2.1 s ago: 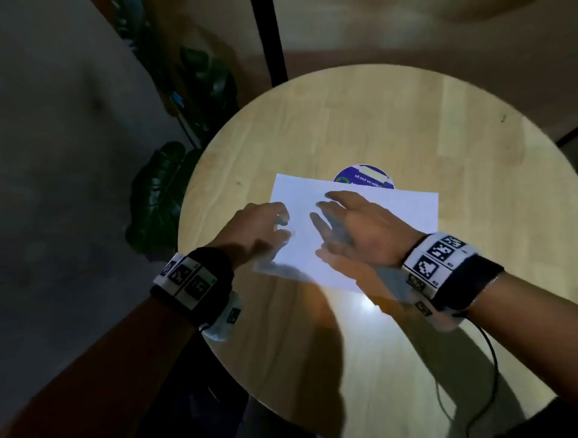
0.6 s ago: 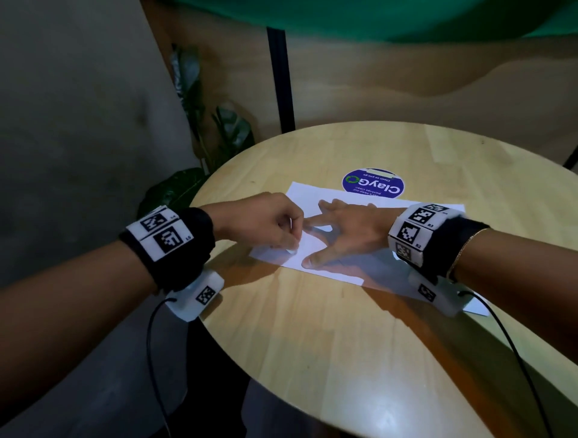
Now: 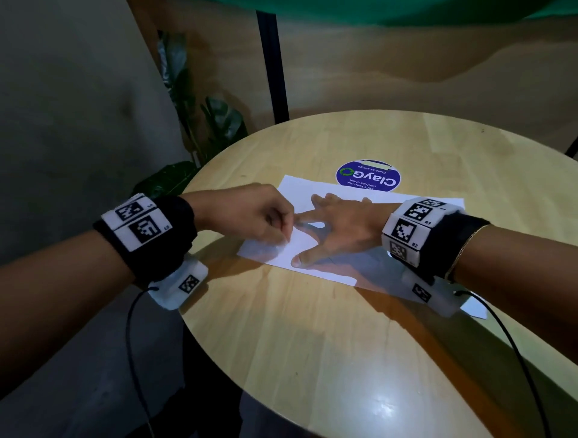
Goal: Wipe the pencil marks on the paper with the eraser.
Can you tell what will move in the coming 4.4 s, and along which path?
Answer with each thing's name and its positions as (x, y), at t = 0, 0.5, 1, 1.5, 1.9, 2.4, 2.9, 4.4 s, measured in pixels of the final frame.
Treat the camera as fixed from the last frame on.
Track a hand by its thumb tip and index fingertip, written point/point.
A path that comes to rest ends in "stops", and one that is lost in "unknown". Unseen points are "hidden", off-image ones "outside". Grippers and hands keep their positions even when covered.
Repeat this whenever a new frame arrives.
small white eraser: (283, 244) (293, 263) (297, 250) (291, 227) (293, 253) (293, 237) (298, 226) (301, 247)
left hand: (279, 235)/(284, 239) (287, 250)/(292, 254) (291, 240)/(299, 246) (288, 222)/(295, 229) (294, 244)/(295, 246) (296, 236)/(295, 237) (304, 223)/(300, 223) (304, 239)/(299, 239)
right hand: (292, 262)/(287, 218) (290, 265)/(286, 222) (292, 267)/(289, 224) (294, 267)/(300, 214) (309, 283)/(294, 223) (301, 275)/(294, 212) (300, 272)/(301, 206) (311, 278)/(299, 215)

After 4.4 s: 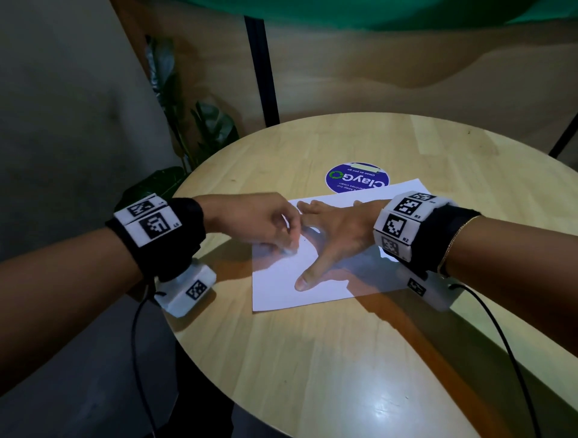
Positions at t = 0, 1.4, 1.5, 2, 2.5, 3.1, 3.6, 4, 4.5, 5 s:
small white eraser: (291, 252) (270, 233) (282, 260) (279, 216) (282, 231) (266, 223) (294, 230) (284, 216) (285, 217) (283, 229)
left hand: (293, 243)/(289, 244) (276, 226)/(274, 229) (281, 247)/(280, 249) (287, 212)/(281, 210) (287, 226)/(280, 225) (273, 219)/(267, 218) (296, 224)/(293, 224) (291, 211)/(287, 212) (292, 214)/(290, 212) (291, 230)/(287, 228)
right hand: (301, 283)/(288, 220) (289, 278)/(289, 213) (289, 280)/(287, 213) (290, 278)/(306, 207) (289, 280)/(305, 204) (288, 279)/(305, 205) (300, 261)/(303, 220) (299, 267)/(307, 208) (297, 274)/(306, 212) (299, 275)/(305, 210)

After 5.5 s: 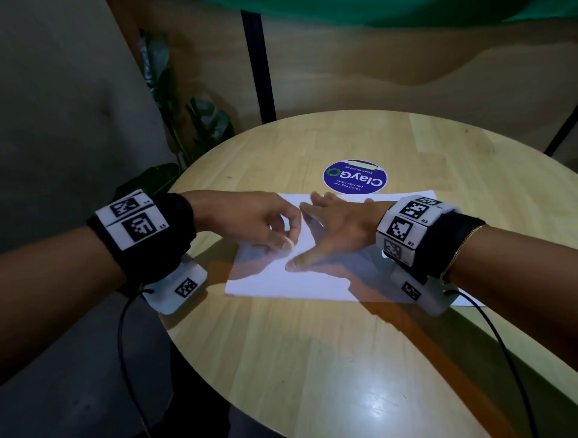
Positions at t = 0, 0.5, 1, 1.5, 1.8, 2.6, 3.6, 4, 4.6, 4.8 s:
small white eraser: (286, 250) (286, 243) (285, 241) (299, 246) (293, 238) (294, 241) (308, 265) (293, 238) (302, 254) (292, 252)
left hand: (293, 244)/(291, 244) (291, 239)/(291, 240) (292, 237)/(292, 238) (303, 245)/(303, 245) (299, 236)/(299, 236) (299, 243)/(300, 243) (309, 255)/(305, 254) (299, 235)/(294, 234) (305, 253)/(303, 254) (299, 250)/(299, 253)
right hand: (291, 266)/(306, 213) (298, 281)/(293, 209) (300, 284)/(293, 210) (301, 286)/(293, 214) (300, 287)/(291, 214) (300, 289)/(291, 215) (310, 286)/(302, 218) (311, 285)/(305, 212) (314, 294)/(305, 214) (314, 298)/(306, 213)

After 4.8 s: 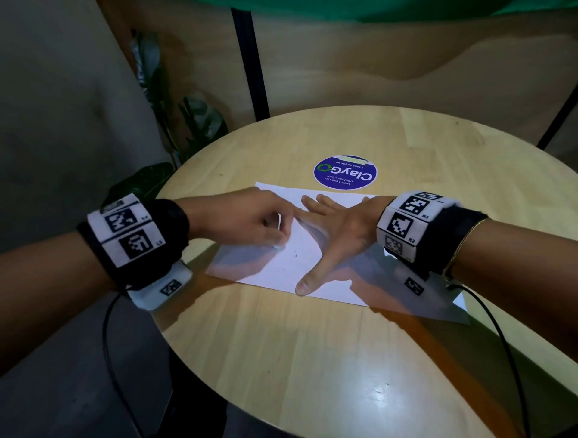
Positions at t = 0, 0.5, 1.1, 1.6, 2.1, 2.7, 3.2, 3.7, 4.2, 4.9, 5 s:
white paper sheet with pencil marks: (340, 247) (339, 246) (338, 246) (339, 246) (338, 246) (340, 252) (339, 252) (339, 253) (340, 254) (323, 277) (319, 289)
small white eraser: (279, 246) (274, 249) (299, 242) (301, 233) (292, 257) (287, 223) (288, 232) (289, 247) (285, 258) (276, 219) (279, 219)
left hand: (287, 244)/(286, 246) (280, 248)/(280, 250) (299, 240)/(301, 240) (302, 229)/(305, 231) (294, 248)/(296, 250) (292, 219)/(292, 222) (293, 226)/(289, 228) (291, 241)/(284, 239) (286, 251)/(280, 248) (278, 213)/(274, 212) (281, 215)/(277, 212)
right hand: (300, 290)/(294, 208) (300, 290)/(294, 208) (302, 280)/(298, 205) (302, 280)/(295, 209) (302, 282)/(300, 205) (298, 267)/(298, 204) (298, 268)/(300, 212) (296, 272)/(290, 214) (297, 273)/(295, 208) (298, 259)/(312, 236) (299, 263)/(320, 241)

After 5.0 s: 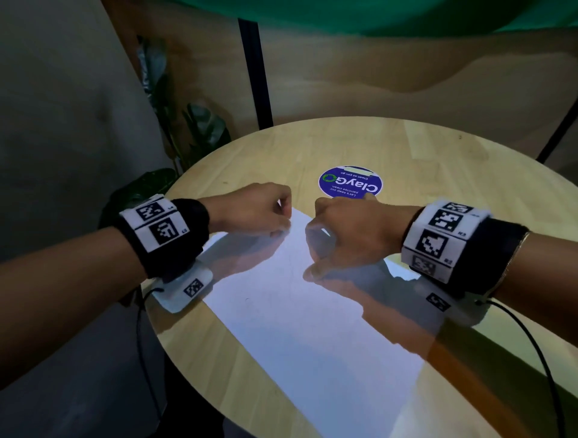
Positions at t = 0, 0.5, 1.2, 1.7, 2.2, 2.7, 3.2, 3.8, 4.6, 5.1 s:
white paper sheet with pencil marks: (325, 303) (314, 307) (293, 315) (295, 316) (294, 317) (290, 318) (290, 320) (289, 321) (280, 325) (279, 329)
small white eraser: (284, 229) (283, 226) (305, 258) (321, 261) (312, 242) (300, 244) (290, 238) (288, 244) (291, 230) (294, 275)
left hand: (287, 226)/(283, 223) (290, 224)/(285, 221) (304, 251)/(300, 247) (317, 252)/(313, 248) (315, 237)/(311, 235) (304, 241)/(301, 239) (298, 235)/(295, 235) (293, 237)/(292, 238) (289, 226)/(296, 228) (286, 265)/(298, 272)
right hand: (306, 275)/(327, 254) (300, 280)/(310, 242) (307, 275)/(317, 242) (307, 277)/(307, 244) (305, 277)/(303, 231) (304, 277)/(309, 224) (304, 280)/(310, 220) (303, 280)/(317, 228) (302, 296)/(289, 219) (303, 303)/(282, 228)

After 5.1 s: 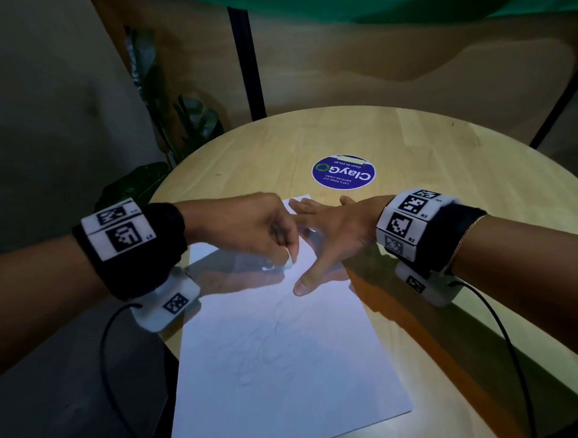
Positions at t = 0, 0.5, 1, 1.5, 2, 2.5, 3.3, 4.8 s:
white paper sheet with pencil marks: (275, 315) (279, 311) (309, 301) (311, 301) (311, 303) (311, 303) (320, 295) (335, 273)
small white eraser: (288, 262) (292, 264) (291, 247) (297, 261) (302, 253) (291, 248) (287, 245) (287, 233)
left hand: (280, 253)/(292, 259) (283, 255)/(295, 261) (286, 242)/(292, 242) (297, 254)/(295, 253) (302, 248)/(298, 243) (294, 245)/(293, 243) (289, 239)/(287, 237) (291, 233)/(288, 232)
right hand: (297, 289)/(275, 217) (302, 288)/(277, 223) (295, 284)/(279, 216) (298, 282)/(285, 217) (295, 284)/(286, 235) (294, 285)/(282, 227) (304, 280)/(282, 230) (304, 289)/(281, 220)

